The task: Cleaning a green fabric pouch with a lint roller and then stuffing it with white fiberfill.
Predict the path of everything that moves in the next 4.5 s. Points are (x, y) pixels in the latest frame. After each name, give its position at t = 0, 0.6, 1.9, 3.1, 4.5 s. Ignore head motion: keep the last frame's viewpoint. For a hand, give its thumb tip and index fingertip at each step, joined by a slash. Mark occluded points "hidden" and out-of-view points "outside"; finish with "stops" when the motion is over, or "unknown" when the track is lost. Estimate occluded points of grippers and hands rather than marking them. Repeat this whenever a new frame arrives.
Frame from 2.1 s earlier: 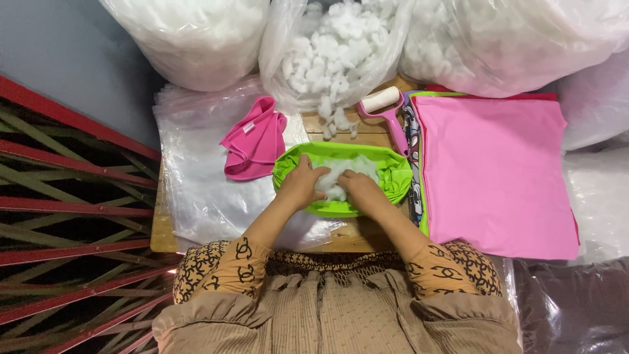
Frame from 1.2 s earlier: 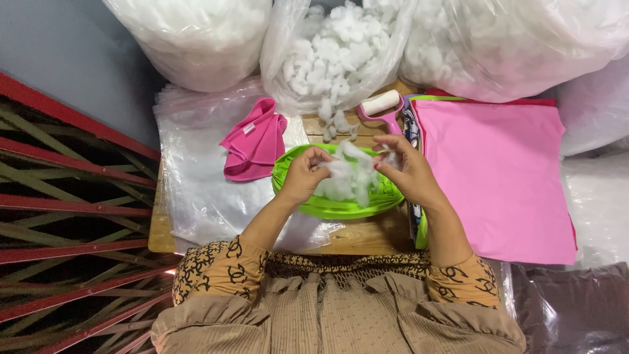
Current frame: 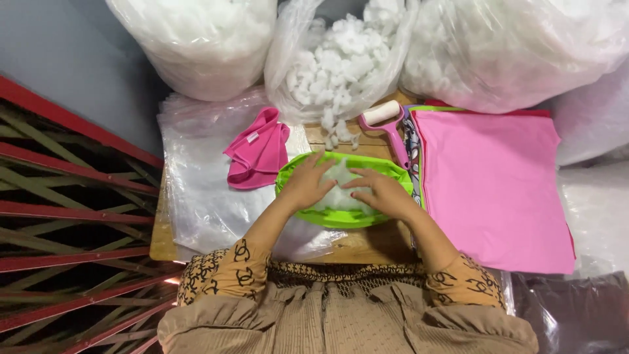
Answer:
white fiberfill wad: (341, 188) (345, 187) (349, 184) (349, 175) (346, 185)
small white fiberfill tufts: (339, 133) (343, 130) (330, 174) (354, 64) (377, 165)
left hand: (333, 180)/(334, 161) (332, 131)/(332, 127) (316, 182)/(323, 175) (355, 74)/(353, 69) (314, 185)/(317, 166)
right hand: (352, 188)/(344, 181) (350, 133)/(347, 127) (331, 191)/(327, 168) (364, 70)/(365, 63) (374, 172)/(371, 160)

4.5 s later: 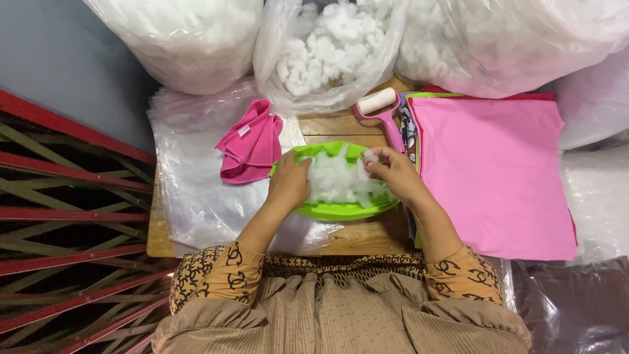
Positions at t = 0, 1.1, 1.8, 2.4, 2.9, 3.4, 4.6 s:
white fiberfill clump: hidden hidden hidden hidden (331, 47) (341, 7) (348, 157)
left hand: (308, 181)/(310, 161) (312, 178)/(317, 161) (326, 193)/(328, 173) (333, 171)/(335, 157) (316, 85)/(311, 63) (316, 8)/(316, 7) (318, 160)/(314, 155)
right hand: (368, 167)/(365, 155) (388, 187)/(383, 166) (350, 189)/(354, 188) (352, 184)/(348, 172) (331, 78)/(322, 51) outside (381, 147)/(381, 146)

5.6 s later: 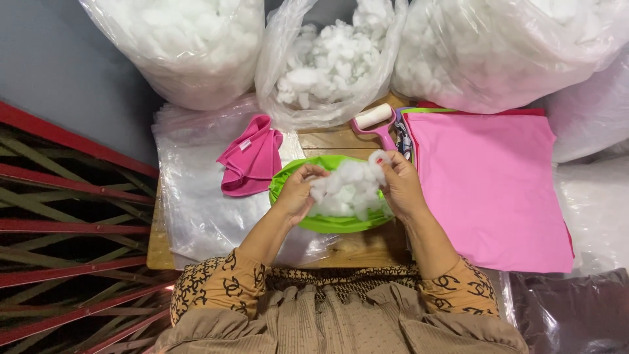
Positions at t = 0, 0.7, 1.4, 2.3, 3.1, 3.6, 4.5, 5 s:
white fiberfill clump: (351, 179) (339, 169) (343, 182) (338, 182) hidden hidden hidden hidden
left hand: (326, 177)/(320, 171) (316, 166)/(313, 162) (334, 183)/(341, 168) (323, 176)/(324, 174) (329, 202)/(331, 169) (321, 180)/(327, 170) (312, 195)/(314, 184) (333, 196)/(331, 175)
right hand: (375, 161)/(378, 162) (382, 157)/(387, 154) (343, 191)/(345, 167) (356, 190)/(350, 181) (381, 183)/(370, 160) (376, 182)/(359, 163) (332, 200)/(330, 191) (342, 201)/(335, 179)

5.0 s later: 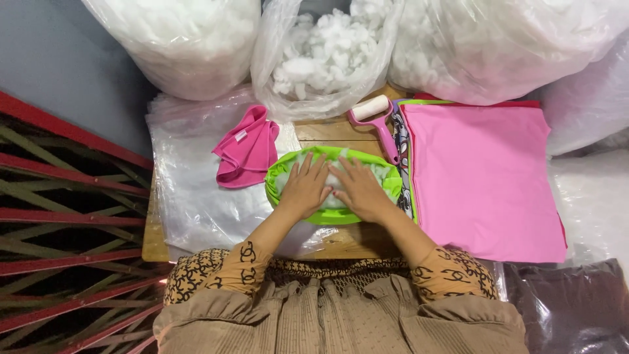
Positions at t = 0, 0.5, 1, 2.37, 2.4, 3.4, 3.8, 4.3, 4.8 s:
green fabric pouch: (333, 186) (333, 186) (333, 186) (342, 187) (342, 187) (336, 171) (332, 165) (333, 182) (336, 162)
white fiberfill wad: (333, 182) (334, 181) (334, 181) (342, 186) (342, 185) (338, 167) (333, 162) (333, 179) (336, 161)
left hand: (328, 187)/(327, 166) (317, 124)/(316, 107) (320, 66)/(324, 56) (287, 184)/(282, 187) (287, 181)/(281, 182) (285, 165)/(272, 156) (262, 168)/(265, 158) (293, 163)/(289, 166) (281, 165)/(267, 161)
right hand: (337, 192)/(330, 169) (344, 138)/(338, 118) (337, 82)/(332, 66) (384, 179)/(394, 175) (386, 174)/(394, 170) (383, 168)/(385, 146) (394, 164)/(394, 150) (376, 166)/(374, 148) (391, 166)/(382, 151)

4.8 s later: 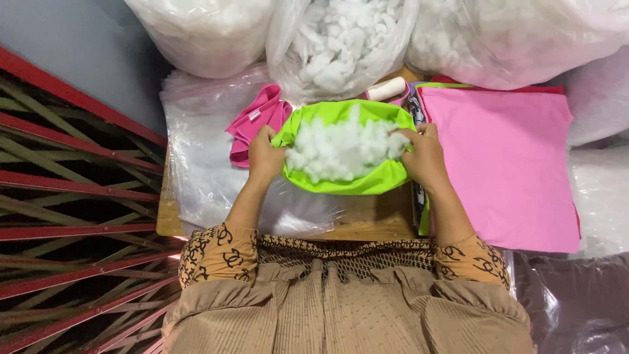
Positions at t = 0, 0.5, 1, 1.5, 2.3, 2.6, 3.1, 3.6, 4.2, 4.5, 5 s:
green fabric pouch: (345, 148) (348, 156) (346, 167) (346, 156) (351, 162) (349, 154) (342, 173) (336, 177) (334, 178) (329, 180) (347, 160)
white fiberfill wad: (345, 147) (344, 153) (345, 164) (347, 154) (346, 154) (348, 147) (332, 172) (348, 171) (340, 175) (337, 174) (358, 160)
left hand: (290, 150)/(275, 146) (263, 135)/(274, 146) (285, 162)/(281, 150) (279, 156)/(276, 148) (288, 149)/(291, 144) (280, 160)/(282, 154) (295, 172)/(291, 169) (279, 166)/(278, 166) (287, 168)/(288, 155) (283, 174)/(297, 167) (275, 164)/(290, 153)
right hand: (401, 153)/(393, 137) (429, 142)/(425, 125) (407, 161)/(416, 138) (416, 160)/(418, 142) (419, 151)/(421, 136) (424, 160)/(412, 152) (347, 170)/(340, 156) (330, 199)/(315, 191) (388, 167)/(388, 162) (379, 169)/(379, 169) (408, 153)/(416, 140)

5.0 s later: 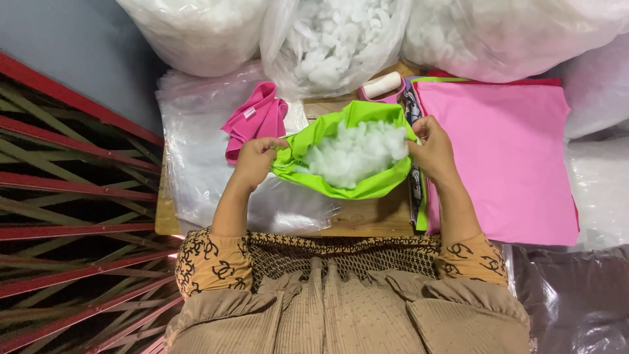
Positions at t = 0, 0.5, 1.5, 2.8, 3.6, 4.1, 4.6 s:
green fabric pouch: (343, 151) (344, 155) (344, 154) (337, 166) (331, 174) (345, 147) (356, 97)
left hand: (271, 157)/(286, 146) (276, 142)/(283, 129) (249, 126)/(257, 115) (261, 209)/(269, 209) (319, 183)/(306, 156) (280, 162)/(287, 142) (245, 80)/(249, 65)
right hand: (404, 144)/(412, 130) (411, 158)/(413, 133) (437, 148)/(429, 145) (418, 181)/(410, 180) (352, 176)/(354, 156) (427, 141)/(410, 121) unknown

